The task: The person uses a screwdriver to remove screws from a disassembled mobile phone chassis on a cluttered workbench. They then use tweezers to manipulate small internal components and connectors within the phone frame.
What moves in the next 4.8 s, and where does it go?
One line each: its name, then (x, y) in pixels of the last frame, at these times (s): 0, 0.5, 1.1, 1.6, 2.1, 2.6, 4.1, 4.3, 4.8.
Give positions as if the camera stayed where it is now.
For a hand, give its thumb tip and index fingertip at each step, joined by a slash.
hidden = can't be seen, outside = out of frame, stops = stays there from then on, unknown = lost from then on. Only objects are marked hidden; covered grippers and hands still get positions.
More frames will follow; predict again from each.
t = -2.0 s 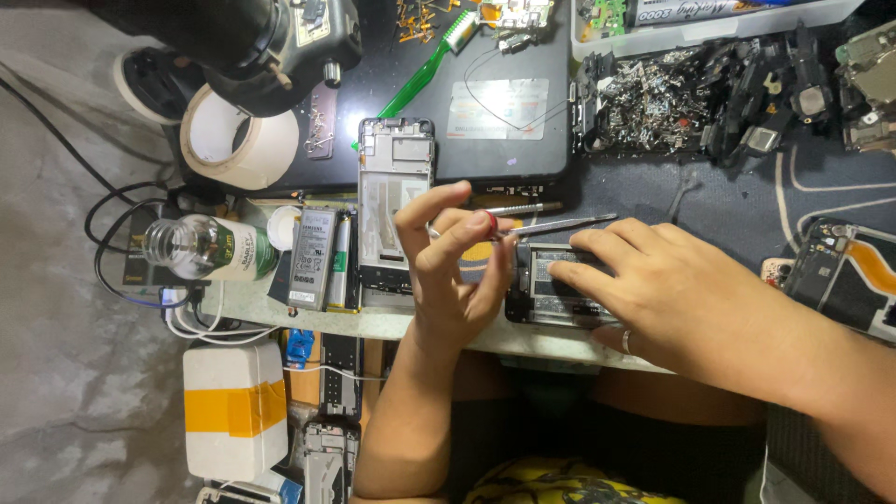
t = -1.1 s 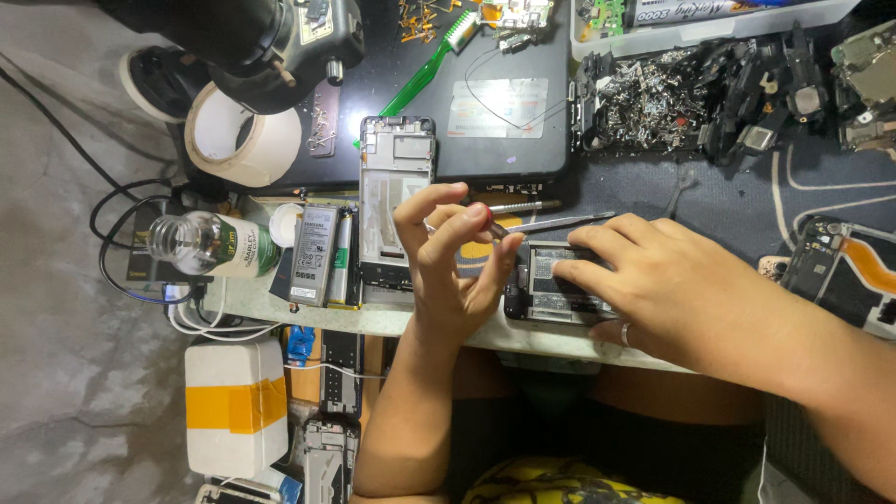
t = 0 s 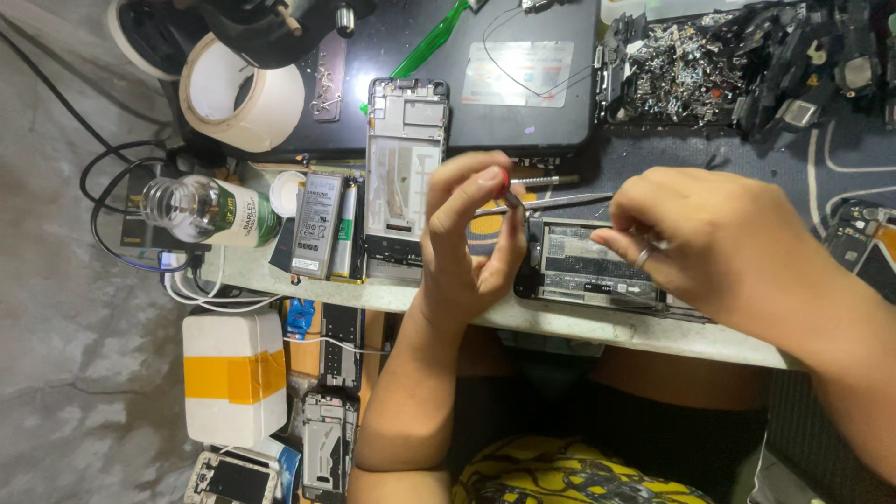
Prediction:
red-capped precision screwdriver: (511, 197) (489, 189) (504, 206) (490, 197) (501, 198) (507, 196) (529, 194) (535, 193) (538, 199)
left hand: (523, 201)/(489, 173) (512, 203)/(448, 169) (524, 227)/(449, 176) (515, 213)/(444, 176) (521, 204)/(467, 176) (525, 202)/(478, 174) (544, 200)/(514, 167) (538, 206)/(512, 179) (551, 213)/(512, 176)
right hand: (608, 244)/(626, 223) (599, 258)/(595, 218) (590, 235)/(600, 218) (594, 233)/(593, 213) (600, 254)/(584, 228) (609, 251)/(583, 230) (606, 258)/(582, 229) (611, 260)/(579, 227) (596, 264)/(584, 227)

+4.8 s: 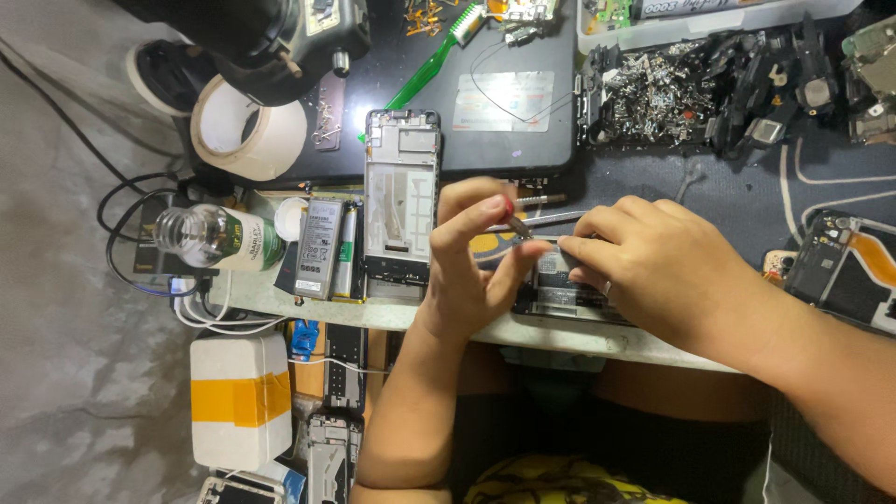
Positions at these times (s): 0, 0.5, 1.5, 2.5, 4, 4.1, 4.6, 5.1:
red-capped precision screwdriver: (518, 225) (515, 227) (507, 226) (493, 223) (469, 233) (468, 236) (485, 234) (491, 235)
left hand: (533, 237)/(491, 205) (536, 232)/(495, 209) (528, 228)/(482, 203) (518, 244)/(447, 195) (491, 237)/(425, 222) (490, 239)/(427, 223) (506, 237)/(453, 217) (510, 237)/(465, 214)
right hand: (580, 284)/(567, 249) (571, 287)/(567, 248) (570, 290)/(566, 250) (572, 276)/(573, 258) (575, 321)/(551, 223) (576, 315)/(556, 220) stops

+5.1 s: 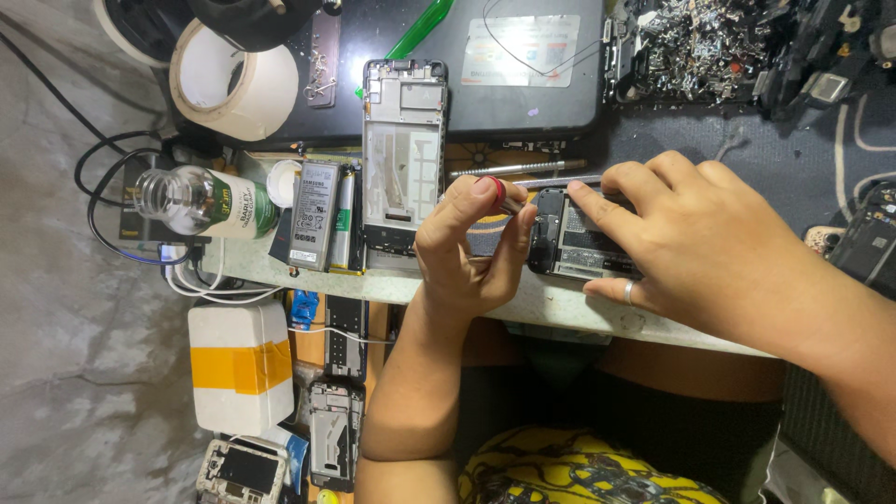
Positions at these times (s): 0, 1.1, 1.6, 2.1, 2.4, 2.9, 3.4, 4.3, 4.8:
red-capped precision screwdriver: (510, 203) (506, 200) (526, 196) (528, 202) (529, 204) (529, 202) (528, 202) (511, 204) (521, 208)
left hand: (530, 205)/(482, 178) (536, 203)/(479, 172) (547, 209)/(507, 178) (540, 202)/(507, 178) (541, 203)/(507, 178) (544, 206)/(507, 178) (545, 207)/(508, 176) (532, 226)/(443, 176) (551, 232)/(474, 182)
right hand: (597, 290)/(584, 186) (597, 291)/(584, 186) (598, 289)/(582, 184) (602, 295)/(584, 186) (602, 297)/(584, 187) (603, 300)/(585, 187) (601, 301)/(585, 187) (588, 251)/(597, 231) (583, 252)/(595, 228)

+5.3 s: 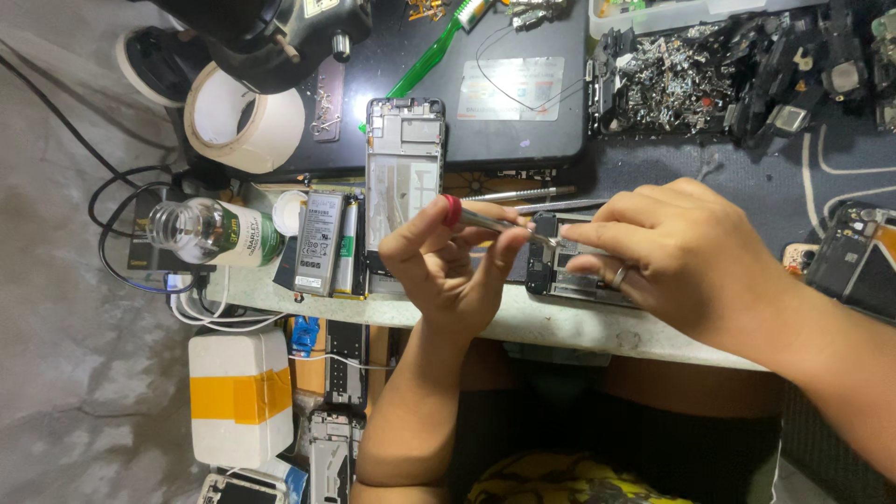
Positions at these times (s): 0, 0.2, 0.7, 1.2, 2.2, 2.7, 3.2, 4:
red-capped precision screwdriver: (493, 224) (490, 221) (507, 220) (538, 229) (550, 229) (545, 226) stops
left hand: (519, 238)/(442, 204) (513, 226)/(449, 205) (531, 227)/(475, 200) (546, 233)/(514, 214) (556, 234)/(531, 217) (562, 228)/(528, 208) (555, 233)/(524, 205) (551, 238)/(519, 212)
right hand: (579, 275)/(573, 239) (585, 294)/(570, 239) (588, 308)/(563, 237) (590, 307)/(556, 243) (591, 307)/(563, 247) stops

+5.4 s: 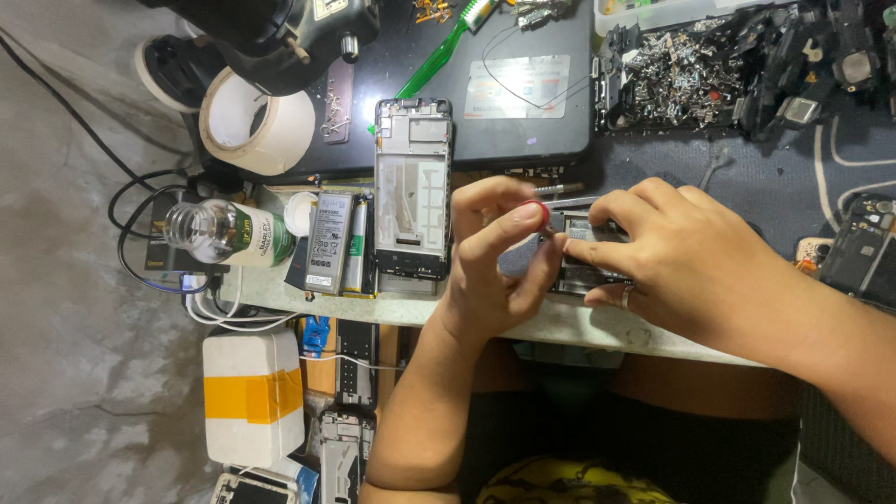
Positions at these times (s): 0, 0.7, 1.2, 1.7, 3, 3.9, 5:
red-capped precision screwdriver: (545, 228) (548, 230) (511, 212) (515, 231) (514, 230) (508, 241) (520, 229)
left hand: (558, 232)/(526, 210) (565, 234)/(531, 209) (545, 223)/(481, 193) (542, 246)/(462, 205) (539, 248)/(468, 210) (528, 248)/(476, 222) (542, 234)/(505, 218)
right hand: (595, 306)/(570, 247) (596, 307)/(568, 247) (593, 305)/(573, 245) (598, 269)/(595, 252) (591, 258)/(589, 213) (602, 290)/(584, 214) (601, 292)/(583, 212)

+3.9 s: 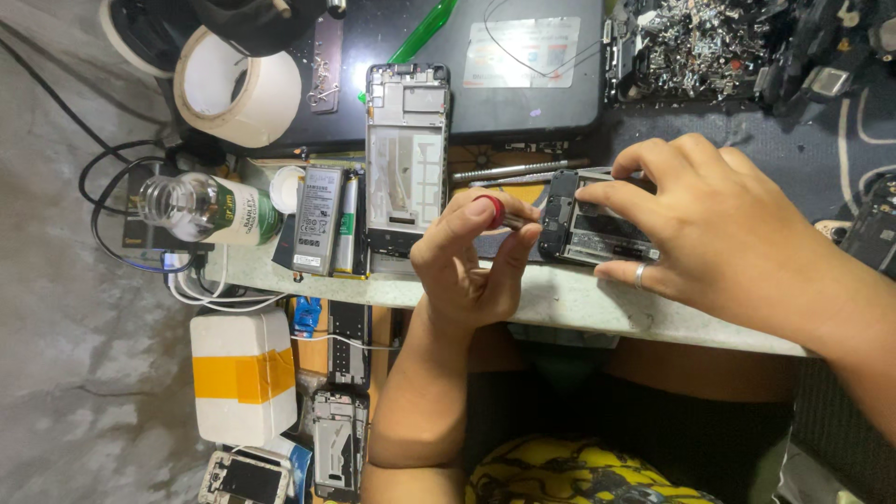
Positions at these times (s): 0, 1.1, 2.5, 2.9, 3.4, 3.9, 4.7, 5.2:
red-capped precision screwdriver: (511, 220) (524, 207) (527, 205) (531, 208) (534, 208) (528, 201) (496, 194) (516, 212)
left hand: (531, 228)/(477, 199) (546, 213)/(509, 195) (545, 211)/(499, 188) (540, 211)/(506, 192) (539, 211)/(510, 188) (541, 204)/(508, 180) (523, 205)/(446, 173) (537, 226)/(461, 187)
right hand: (607, 273)/(591, 191) (605, 274)/(590, 190) (610, 277)/(592, 192) (608, 278)/(591, 192) (607, 278)/(593, 192) (606, 277)/(592, 191) (596, 265)/(591, 193) (600, 243)/(600, 224)

